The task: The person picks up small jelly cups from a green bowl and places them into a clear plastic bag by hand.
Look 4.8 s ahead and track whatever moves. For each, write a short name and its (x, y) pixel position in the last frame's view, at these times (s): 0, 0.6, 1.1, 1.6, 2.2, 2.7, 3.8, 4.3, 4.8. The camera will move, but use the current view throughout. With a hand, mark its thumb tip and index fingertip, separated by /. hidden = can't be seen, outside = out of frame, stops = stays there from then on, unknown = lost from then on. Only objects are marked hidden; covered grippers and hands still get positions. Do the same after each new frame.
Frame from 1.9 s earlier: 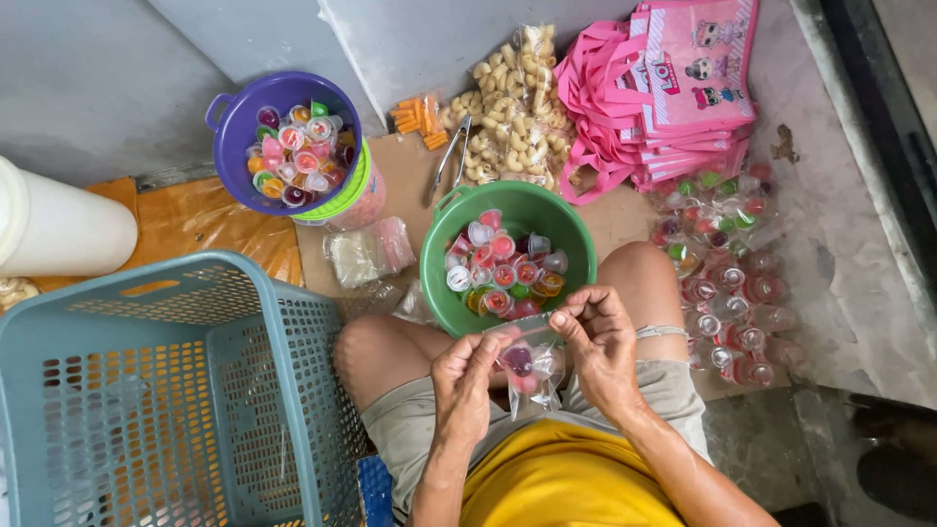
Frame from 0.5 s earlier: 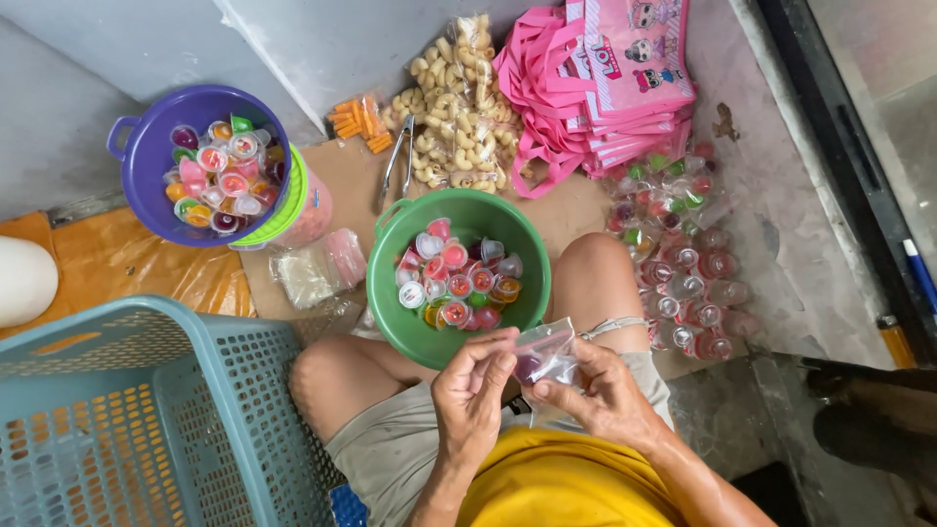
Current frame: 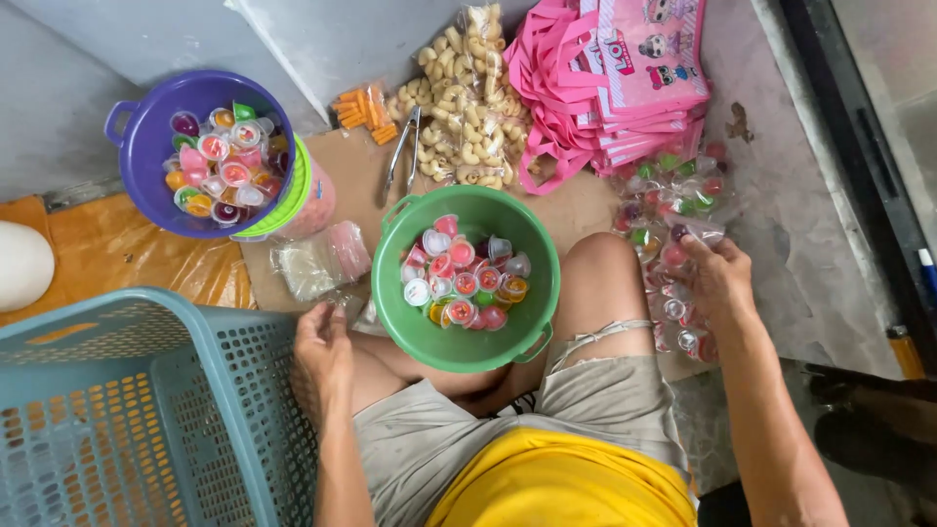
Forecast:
clear plastic bag of jelly cups: (688, 242) (706, 187) stops
small clear plastic bag: hidden hidden (365, 319) (333, 359) (419, 414) (383, 384) (390, 387) (388, 388) (360, 385)
white jelly cup: (517, 266) (517, 266) (517, 266) (517, 266) (517, 266) hidden (430, 379) (425, 366) (390, 365)
left hand: (339, 314)/(326, 307) (353, 318)/(347, 315) (360, 300)/(337, 310) (313, 373)/(275, 356) (448, 421)/(447, 394) (422, 408)/(402, 375) (404, 378)/(410, 371) (430, 390)/(419, 362) (397, 385)/(377, 354)
right hand: (686, 234)/(694, 238) (661, 311)/(659, 300) (651, 335)/(653, 325) (525, 366)/(526, 329) (466, 417)/(461, 394) (508, 274)/(507, 273) (442, 404)/(436, 388) (450, 390)/(428, 384) (440, 321)/(437, 309)

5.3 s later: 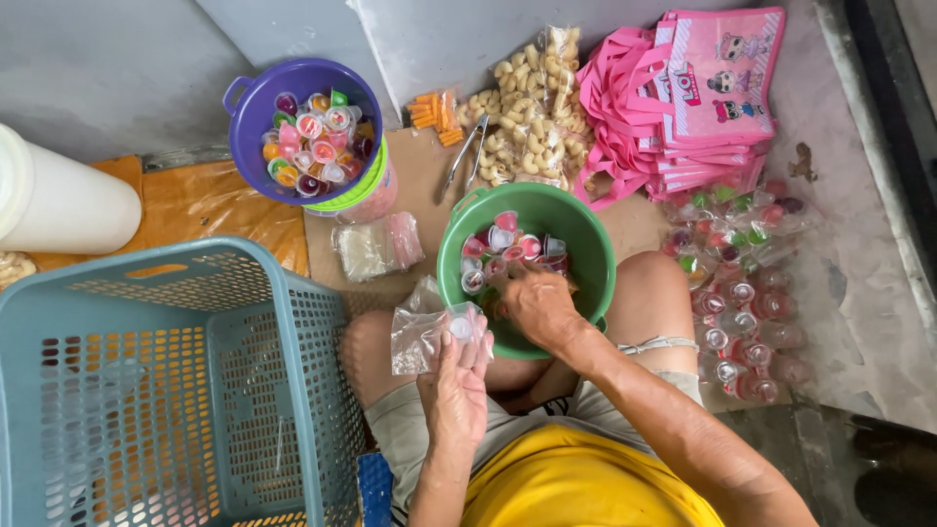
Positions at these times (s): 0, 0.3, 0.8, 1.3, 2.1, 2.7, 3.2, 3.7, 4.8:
small clear plastic bag: (438, 340) (445, 334) (449, 332) (435, 330) (445, 328) (455, 328) (464, 332) (457, 332) (467, 336)
white jelly cup: (460, 328) (464, 322) (474, 323) (454, 325) (464, 316) (476, 312) (491, 322) (478, 322) (459, 323)
green jelly cup: (493, 305) (507, 306) (481, 348) (447, 348) (461, 339) (462, 338) (463, 339) (461, 344) (454, 348)
pink jelly cup: hidden hidden (515, 306) (515, 306) (515, 313) (492, 333) (496, 347) stops
left hand: (449, 341)/(451, 312) (449, 336)/(459, 326) (464, 341)/(481, 320) (433, 344)/(443, 322) (452, 339)/(455, 319) (480, 346)/(482, 334) (477, 344)/(463, 316) (481, 341)/(469, 316) (475, 342)/(476, 324)
right hand: (503, 302)/(499, 279) (526, 323)/(523, 320) (519, 368)/(499, 359) (544, 305)/(533, 286) (534, 309)/(535, 320) (509, 332)/(507, 334) (515, 341)/(509, 334) (504, 344)/(492, 326) (505, 332)/(497, 336)

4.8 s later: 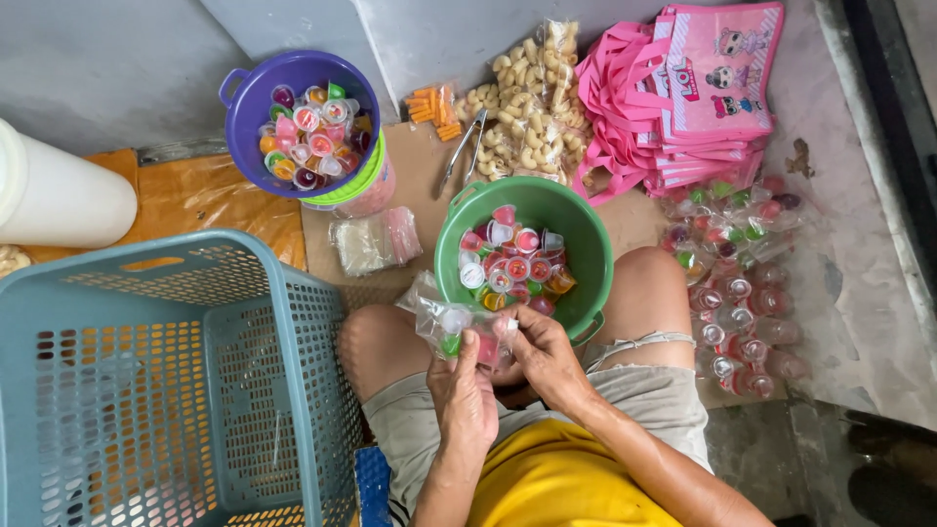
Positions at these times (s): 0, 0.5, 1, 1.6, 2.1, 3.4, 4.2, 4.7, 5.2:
small clear plastic bag: (463, 332) (474, 332) (481, 342) (485, 335) (511, 358) (525, 346) (536, 339) (542, 341) (555, 335)
white jelly cup: (454, 319) (462, 322) (467, 338) (473, 341) (504, 376) (517, 366) hidden hidden hidden
green jelly cup: (449, 344) (458, 341) (469, 357) (483, 356) (524, 381) (547, 357) (554, 358) (560, 357) (568, 353)
pink jelly cup: (486, 348) (489, 337) (495, 340) (500, 336) (518, 355) (527, 341) (536, 338) (538, 339) (548, 343)
left hand: (471, 338)/(472, 320) (474, 349)/(457, 321) (496, 353)/(471, 336) (504, 361)/(478, 322) (505, 348)/(516, 343) (503, 330)/(516, 329) (511, 327)/(521, 332) (506, 324)/(519, 322) (538, 339)/(501, 304)
right hand: (500, 328)/(493, 332) (510, 335)/(514, 333) (532, 325)/(521, 316) (528, 330)/(535, 307) (532, 334)/(537, 303) (542, 321)/(554, 304) (544, 322)/(563, 300) (552, 326)/(572, 299) (558, 329)/(579, 306)

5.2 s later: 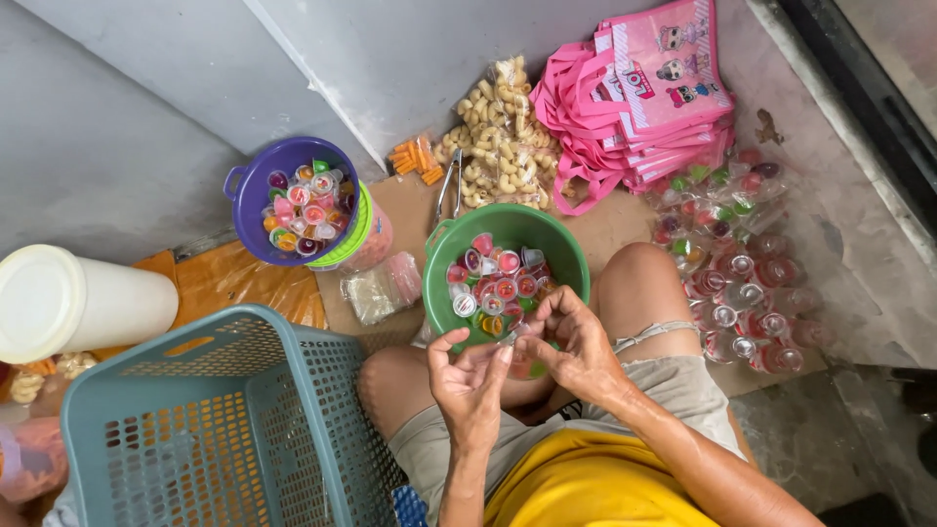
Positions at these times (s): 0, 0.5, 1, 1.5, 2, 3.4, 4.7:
small clear plastic bag: (523, 353) (521, 350) (513, 349) (510, 351) (523, 377) (705, 240) (696, 222)
green jelly cup: (537, 367) (537, 365) (539, 362) (521, 385) (528, 404) (700, 247) (706, 217)
left hand: (506, 359)/(468, 333) (497, 360)/(458, 336) (489, 386)/(464, 317) (521, 371)/(510, 347) (534, 394)/(532, 368) (392, 336)/(386, 326) (408, 333)/(411, 327)
right hand: (525, 346)/(539, 322) (527, 341)/(552, 326) (532, 333)/(560, 320) (531, 336)/(538, 304) (530, 347)/(535, 332) (724, 233)/(762, 218) (701, 390)/(700, 383)

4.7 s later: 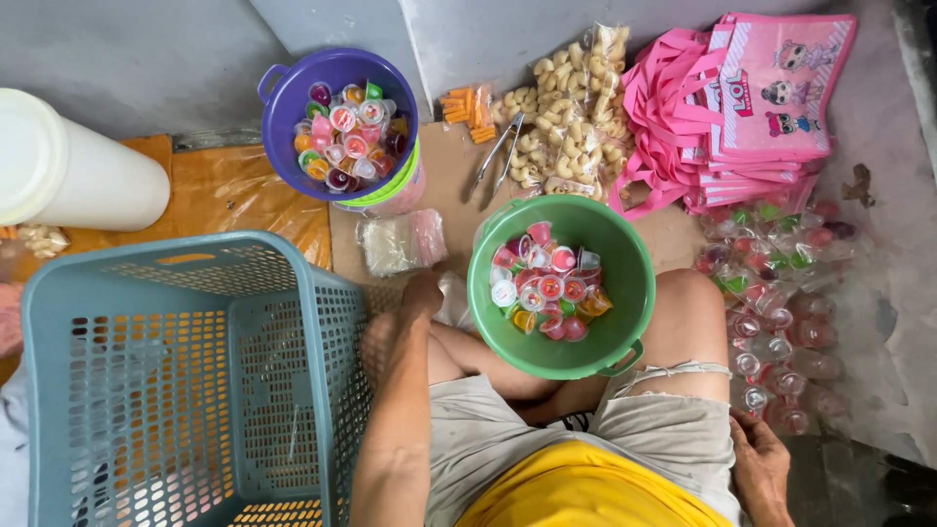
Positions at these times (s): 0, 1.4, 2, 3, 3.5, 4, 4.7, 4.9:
small clear plastic bag: (451, 300) (467, 346) (475, 348) (452, 340) (477, 346) stops
white jelly cup: (521, 247) hidden (502, 324) (464, 314) (479, 319) stops
purple jelly cup: hidden hidden hidden (534, 256) (526, 345) (520, 357) (502, 358) (500, 357)
pink jelly cup: hidden hidden hidden hidden hidden (576, 259) (565, 260) (562, 276)
left hand: (431, 287)/(434, 282) (495, 346)/(482, 333) (493, 345)/(486, 332) (465, 340)/(455, 321) (499, 349)/(487, 321) (502, 353)/(488, 318) (485, 351)/(494, 321) (482, 346)/(502, 324)
right hand: (730, 425)/(728, 416) (555, 265)/(547, 252) (541, 342)/(538, 349) (544, 274)/(538, 246) (534, 363)/(532, 342) (540, 368)/(528, 355) (573, 271)/(562, 254) (570, 284)/(566, 274)

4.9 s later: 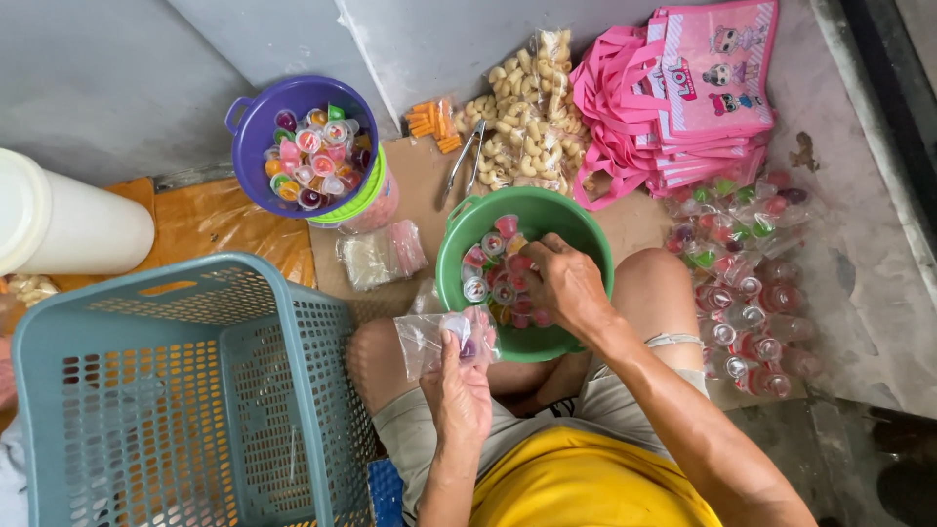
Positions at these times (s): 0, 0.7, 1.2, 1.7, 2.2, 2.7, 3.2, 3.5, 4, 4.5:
small clear plastic bag: (445, 341) (457, 340) (465, 340) (466, 337) (504, 343) (507, 327) (507, 331) stops
white jelly cup: (455, 328) (460, 324) (458, 328) (452, 331) (490, 359) (495, 356) (500, 353) stops
purple jelly cup: (467, 348) (482, 346) (488, 346) (491, 343) (520, 348) (521, 335) (519, 329) (519, 334) stops
pink jelly cup: (520, 266) (490, 320) (486, 326) (482, 321) (498, 338) stops
left hand: (448, 339)/(467, 318) (462, 340)/(483, 331) (470, 339)/(478, 313) (482, 340)/(473, 314) (477, 358)/(480, 308) (493, 315)/(501, 317) (502, 317)/(502, 317) (496, 311)/(498, 312) (498, 310)/(502, 317) (504, 311)/(508, 318)
right hand: (529, 274)/(525, 265) (508, 344)/(510, 330) (520, 353)/(503, 343) (515, 347)/(505, 318) (535, 320)/(528, 298) (528, 302)/(535, 277) (534, 301)/(543, 271) (529, 307)/(538, 278) (527, 307)/(537, 283) (532, 303)/(543, 284)

